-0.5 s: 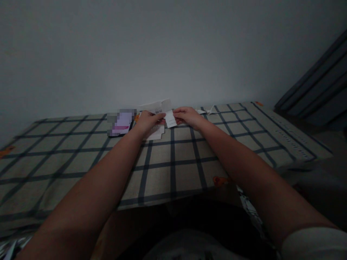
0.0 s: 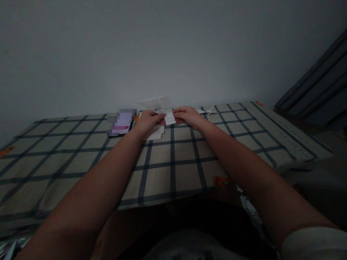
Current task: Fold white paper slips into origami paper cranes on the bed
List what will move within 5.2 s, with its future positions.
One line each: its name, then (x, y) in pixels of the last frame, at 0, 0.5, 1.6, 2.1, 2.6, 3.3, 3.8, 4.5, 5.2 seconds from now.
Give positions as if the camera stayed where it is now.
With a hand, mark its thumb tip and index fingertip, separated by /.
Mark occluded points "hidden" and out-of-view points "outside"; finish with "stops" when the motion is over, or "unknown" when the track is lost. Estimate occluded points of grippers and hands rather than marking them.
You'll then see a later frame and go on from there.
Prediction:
folded white printed paper slip: (163, 108) (162, 106) (161, 103) (168, 116) (167, 127) (167, 128) (170, 136) (169, 135) (170, 122)
left hand: (167, 116)/(166, 119) (167, 117)/(166, 119) (165, 113)/(164, 116) (168, 117)/(170, 113) (171, 119)/(172, 120) (169, 118)/(169, 118) (169, 118)/(170, 119) (168, 116)/(167, 118) (158, 105)/(157, 103)
right hand: (173, 116)/(171, 114) (173, 116)/(171, 115) (173, 118)/(171, 115) (179, 109)/(177, 106) (176, 112)/(171, 106) (174, 111)/(173, 112) (171, 118)/(170, 117) (170, 116)/(169, 116) (171, 114)/(171, 115)

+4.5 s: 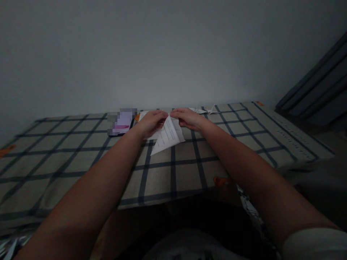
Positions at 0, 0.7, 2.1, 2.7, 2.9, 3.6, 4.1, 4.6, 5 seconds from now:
folded white printed paper slip: (169, 135) (170, 122) (177, 127) (174, 135) (174, 135) (176, 136) (171, 128) (160, 122) (151, 117)
left hand: (168, 115)/(168, 117) (159, 105)/(157, 102) (165, 117)/(168, 116) (171, 119)/(170, 121) (171, 120)/(170, 121) (171, 118)/(168, 119) (163, 112)/(161, 114) (152, 105)/(148, 110) (143, 99)/(143, 106)
right hand: (170, 116)/(170, 116) (172, 114)/(171, 115) (172, 118)/(173, 119) (172, 116)/(172, 117) (172, 116)/(172, 118) (171, 117)/(172, 120) (172, 117)/(172, 120) (173, 117)/(174, 120) (177, 114)/(178, 115)

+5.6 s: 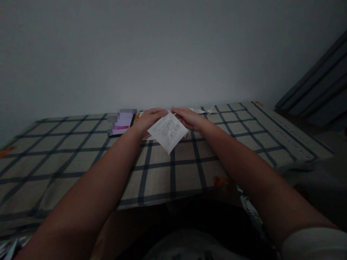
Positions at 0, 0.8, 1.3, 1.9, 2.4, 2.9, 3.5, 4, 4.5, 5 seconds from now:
folded white printed paper slip: (168, 131) (170, 133) (169, 134) (166, 134) (163, 138) (165, 140) (167, 141) (167, 140) (168, 140) (169, 140)
left hand: (169, 114)/(169, 116) (171, 114)/(171, 112) (170, 116)/(170, 117) (170, 119)/(171, 120) (169, 122)/(171, 123) stops
right hand: (170, 111)/(169, 116) (170, 114)/(168, 116) (171, 114)/(172, 115) (172, 115)/(171, 114) (172, 120)/(169, 119) (171, 123)/(172, 125) stops

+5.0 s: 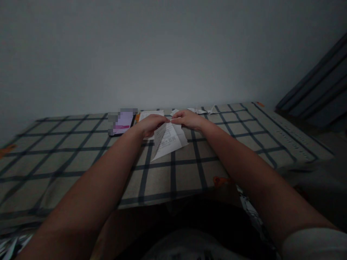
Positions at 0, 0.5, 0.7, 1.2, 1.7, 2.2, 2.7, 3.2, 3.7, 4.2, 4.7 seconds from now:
folded white printed paper slip: (170, 139) (171, 139) (171, 139) (172, 137) (171, 131) (170, 131) (169, 133) stops
left hand: (170, 123)/(170, 124) (170, 123)/(168, 123) (170, 123)/(167, 122) (169, 121)/(168, 121) (171, 115)/(172, 118) (173, 118)/(171, 118) (170, 116)/(169, 117) stops

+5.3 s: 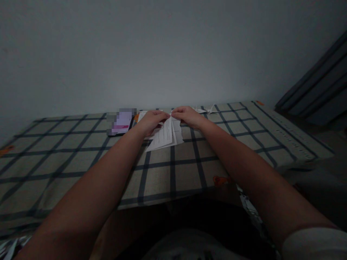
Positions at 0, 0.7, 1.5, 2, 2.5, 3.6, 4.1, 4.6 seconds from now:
folded white printed paper slip: (168, 134) (168, 133) (169, 134) (169, 132) (169, 132) (169, 130) (168, 130) (170, 126)

